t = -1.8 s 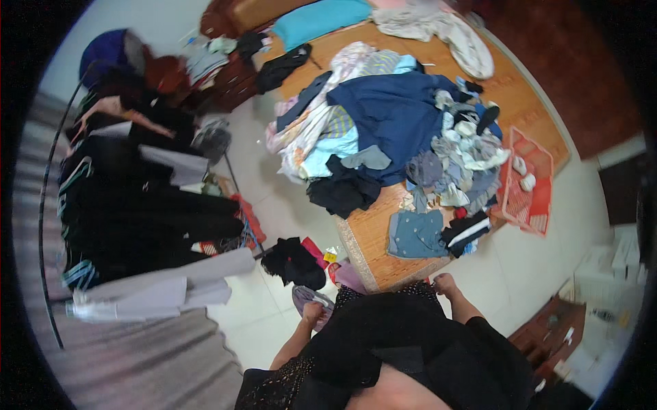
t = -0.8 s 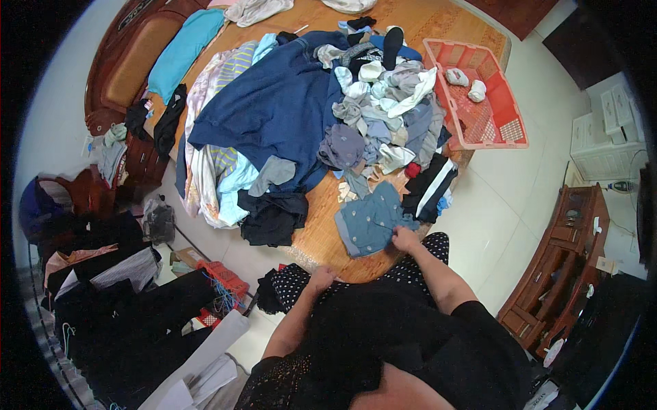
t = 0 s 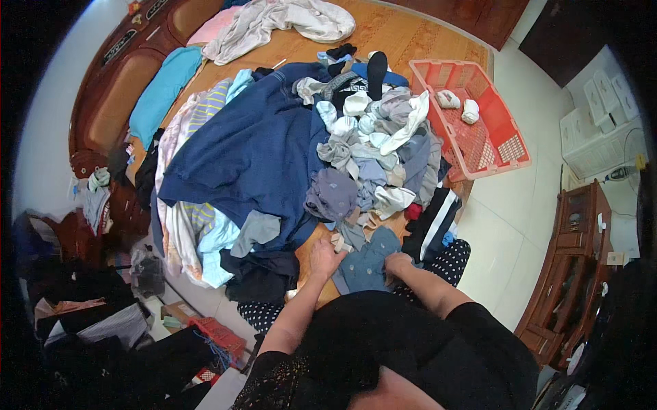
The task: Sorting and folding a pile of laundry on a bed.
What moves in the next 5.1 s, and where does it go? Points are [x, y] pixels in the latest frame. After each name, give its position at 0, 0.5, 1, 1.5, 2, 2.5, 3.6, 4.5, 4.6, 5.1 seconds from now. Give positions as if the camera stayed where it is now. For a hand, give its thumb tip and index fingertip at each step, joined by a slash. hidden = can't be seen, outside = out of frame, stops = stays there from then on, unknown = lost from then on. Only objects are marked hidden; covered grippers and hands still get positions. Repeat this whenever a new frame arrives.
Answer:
teal dotted underwear: [368, 264] [368, 269] [403, 309] stops
beige elastic strap: [338, 243] [336, 244] [343, 263] [352, 269] [349, 276] [326, 264] [332, 263] [327, 270] stops
left hand: [345, 252]/[333, 242] [330, 244]/[338, 250] [337, 259]/[342, 270] [319, 261]/[318, 263] [308, 247]/[313, 251] [292, 236]/[301, 240] [287, 231]/[292, 235] [282, 240]/[285, 241] [278, 240]/[282, 243] [292, 245]/[296, 245]
right hand: [392, 275]/[394, 268] [392, 282]/[401, 277] [346, 270]/[338, 258] [382, 264]/[377, 282] [378, 275]/[378, 295] [371, 268]/[355, 261] [378, 283]/[366, 291] [368, 282]/[359, 278] [371, 280]/[362, 279] [360, 283]/[350, 279]

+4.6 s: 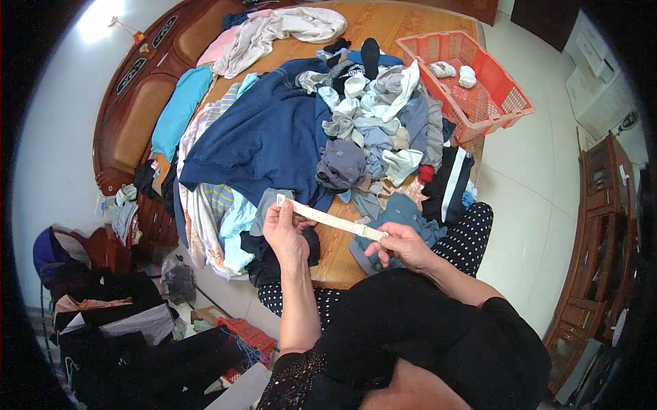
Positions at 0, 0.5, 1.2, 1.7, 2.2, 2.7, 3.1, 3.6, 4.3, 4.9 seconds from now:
beige elastic strap: [333, 221] [331, 229] [324, 255] [329, 251] [344, 249] [335, 233] [325, 228] [341, 236] [357, 237] [400, 148]
beige elastic strap: hidden hidden [390, 187] [384, 188] [368, 193] [360, 225] [341, 234] [348, 231] [360, 235] [402, 146]
left hand: [287, 201]/[292, 205] [300, 205]/[305, 205] [285, 223]/[286, 226] [320, 244]/[322, 245] [349, 238]/[355, 239] [346, 224]/[351, 227] [333, 218]/[344, 220] [300, 197]/[311, 200] [317, 218]/[326, 220] [345, 246]/[352, 247]
right hand: [384, 237]/[376, 238] [375, 242]/[365, 241] [353, 269]/[357, 280] [388, 205]/[388, 202] [377, 195]/[382, 195] [358, 244]/[360, 238] [353, 241]/[355, 213] [371, 242]/[362, 247] [383, 244]/[386, 251] [417, 141]/[414, 141]

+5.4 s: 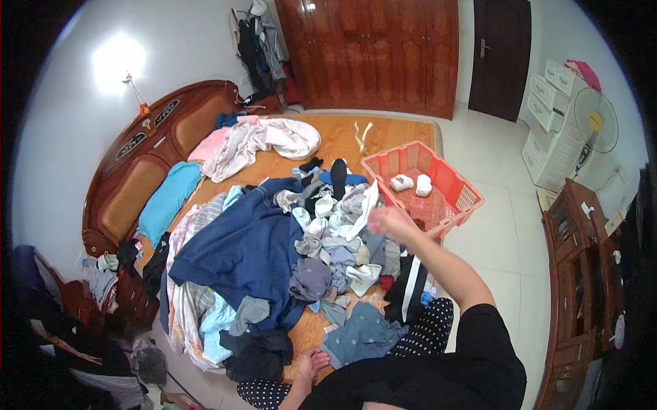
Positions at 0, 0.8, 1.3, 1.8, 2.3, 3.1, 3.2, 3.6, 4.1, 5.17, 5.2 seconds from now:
teal dotted underwear: [362, 335] [358, 326] [358, 331] [331, 344] [327, 341] [343, 346] [341, 343] [333, 352] stops
beige-grey underwear: hidden [330, 327] [330, 327] [330, 327] [330, 327] [329, 335] [327, 331] [264, 288] [314, 308] [311, 258] [309, 254]
black underwear with white waistband: [407, 289] [408, 288] [408, 288] [389, 300] stops
left hand: [316, 349]/[322, 352] [337, 351]/[332, 359] [343, 346]/[342, 335] [306, 342]/[305, 336] [340, 364]/[339, 358] [314, 352]/[306, 348] [308, 337]/[309, 329] [263, 309]/[266, 296] [270, 288]/[273, 272] [225, 273]/[227, 270] [225, 273]/[227, 269]
right hand: [377, 215]/[373, 216] [428, 296]/[425, 295] [413, 304]/[416, 295] [386, 314]/[387, 310] [355, 332]/[339, 314] [377, 363]/[369, 360] [380, 359]/[373, 355] [355, 346]/[353, 333] [334, 262]/[323, 258] [391, 177]/[386, 177] [389, 178]/[384, 177]

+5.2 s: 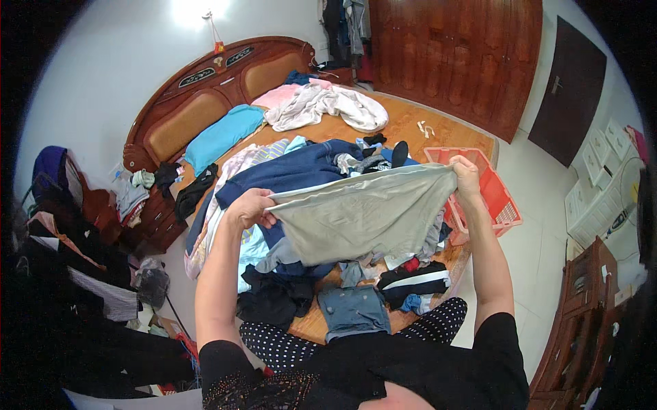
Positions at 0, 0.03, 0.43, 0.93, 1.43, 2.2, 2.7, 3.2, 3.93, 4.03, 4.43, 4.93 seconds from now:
beige-grey underwear: [361, 217] [361, 213] [362, 213] [349, 211] [338, 222] [337, 213] [336, 216] [331, 221] [250, 360] [259, 389] hidden hidden
left hand: [278, 206]/[281, 204] [279, 205]/[282, 202] [273, 192]/[284, 192] [273, 214]/[276, 213] [255, 193]/[259, 191] [241, 186]/[250, 193] [263, 212]/[259, 207] [261, 219]/[254, 223] [255, 395]/[257, 391] outside/[263, 403] [254, 350]/[252, 353] [334, 331]/[326, 328]
right hand: [454, 166]/[451, 164] [453, 166]/[449, 163] [453, 168]/[447, 166] [443, 174]/[436, 173] [440, 188]/[431, 190] [447, 167]/[441, 173] [429, 201]/[434, 197] [427, 207]/[430, 204] [376, 274]/[374, 278] [380, 284]/[378, 287] [385, 316]/[392, 314] [373, 326]/[380, 318]

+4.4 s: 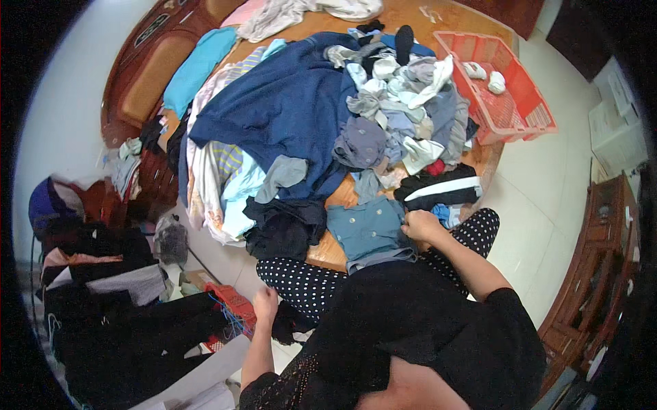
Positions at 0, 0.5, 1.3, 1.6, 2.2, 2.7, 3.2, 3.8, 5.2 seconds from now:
teal dotted underwear: [370, 232] [361, 231] [371, 230] [366, 232] [370, 230] [367, 219] [370, 194] [374, 189] [342, 123]
black underwear with white waistband: [438, 189] [438, 189] [434, 187] [453, 168] [447, 161] [468, 173] stops
left hand: [273, 289]/[272, 292] [352, 251]/[343, 248] [346, 238]/[333, 228] [341, 241]/[326, 233] [363, 252]/[359, 252] [344, 212]/[351, 203] [398, 241]/[384, 195] [348, 200]/[342, 188] [246, 119]/[252, 114]
right hand: [406, 229]/[413, 226] [394, 241]/[401, 231] [463, 182]/[462, 179] [488, 130]/[485, 131] [424, 217]/[421, 193] [410, 206]/[412, 187] [393, 211]/[387, 184] [420, 171]/[408, 153] [471, 77]/[467, 81]

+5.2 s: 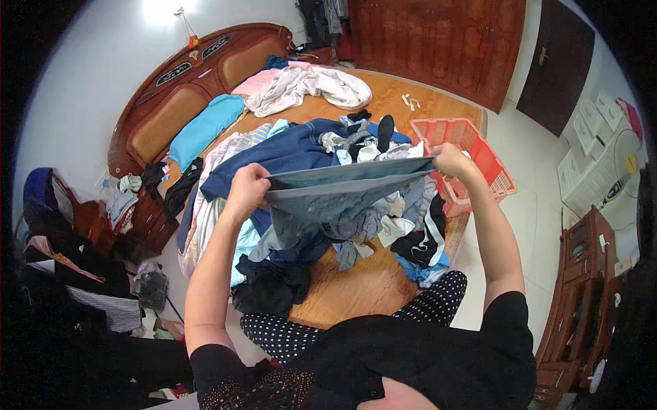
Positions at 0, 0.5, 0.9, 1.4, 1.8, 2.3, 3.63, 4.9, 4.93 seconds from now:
teal dotted underwear: [339, 197] [338, 195] [343, 191] [311, 212] [306, 214] [299, 277] [362, 278] [357, 296] [358, 296]
left hand: [267, 184]/[271, 180] [258, 176]/[265, 172] [269, 202]/[272, 191] [229, 174]/[235, 184] [214, 176]/[221, 179] [285, 195]/[277, 174] [342, 260]/[341, 253] [324, 304]/[310, 299] [325, 305]/[315, 301]
right hand: [438, 161]/[435, 165] [435, 153]/[420, 147] [433, 170]/[421, 154] [415, 214]/[395, 181] [410, 205]/[403, 194] [356, 225]/[349, 214] [393, 277]/[386, 272] [347, 239]/[352, 235] [347, 237]/[352, 232]

